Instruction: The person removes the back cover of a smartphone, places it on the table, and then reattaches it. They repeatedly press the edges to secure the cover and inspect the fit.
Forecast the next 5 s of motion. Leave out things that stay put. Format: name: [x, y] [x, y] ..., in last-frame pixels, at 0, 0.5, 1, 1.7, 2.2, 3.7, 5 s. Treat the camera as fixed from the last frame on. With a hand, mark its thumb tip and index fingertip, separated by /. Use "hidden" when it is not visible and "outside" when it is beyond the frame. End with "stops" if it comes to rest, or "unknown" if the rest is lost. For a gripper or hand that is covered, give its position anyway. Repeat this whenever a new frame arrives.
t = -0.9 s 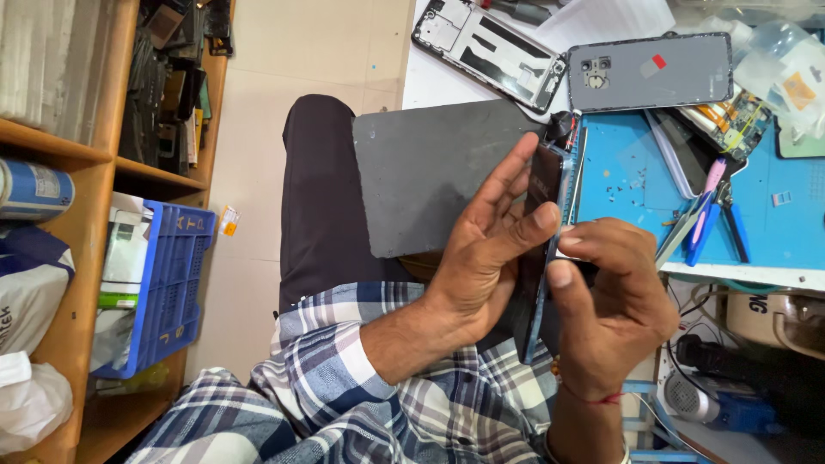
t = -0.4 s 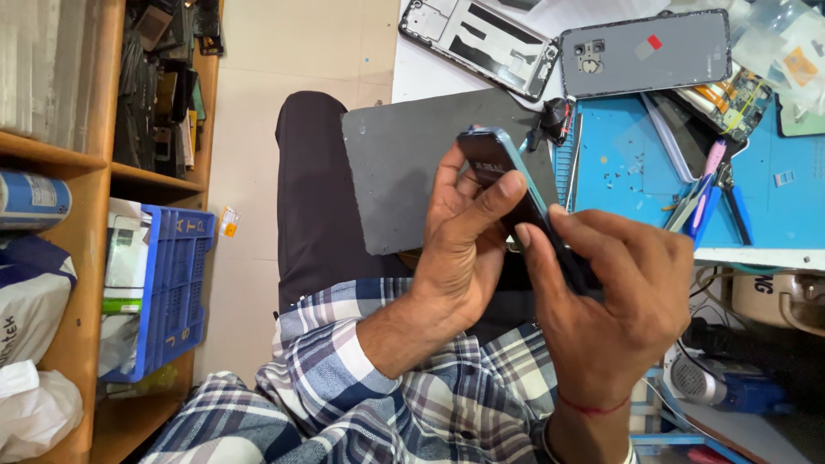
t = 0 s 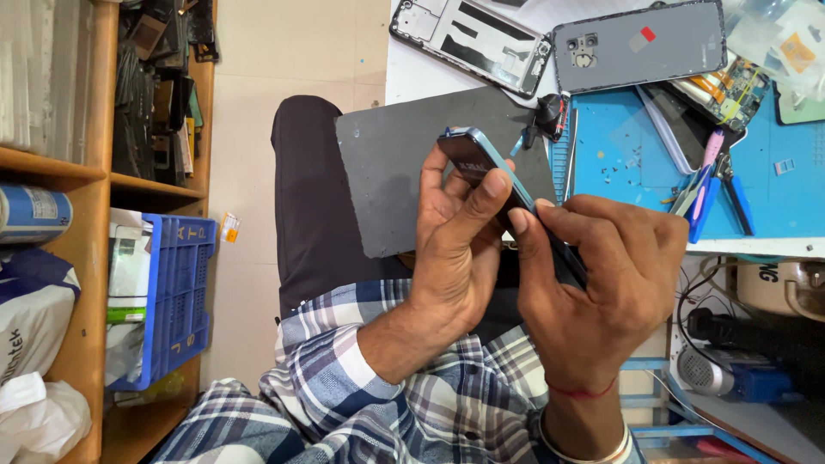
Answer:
blue-edged smartphone with black screen: [518, 209] [516, 198] [513, 206] [509, 203] [505, 226] [508, 225] [495, 215]
left hand: [494, 184]/[465, 138] [469, 169]/[449, 123] [473, 172]/[458, 126] [492, 174]/[465, 128] [513, 211]/[482, 127] [524, 222]/[474, 135] [521, 206]/[455, 125]
right hand: [516, 207]/[543, 217] [525, 221]/[562, 216] [518, 221]/[557, 225] [545, 229]/[560, 221] [521, 258]/[532, 237] [534, 249]/[616, 187] [577, 189]/[592, 146]

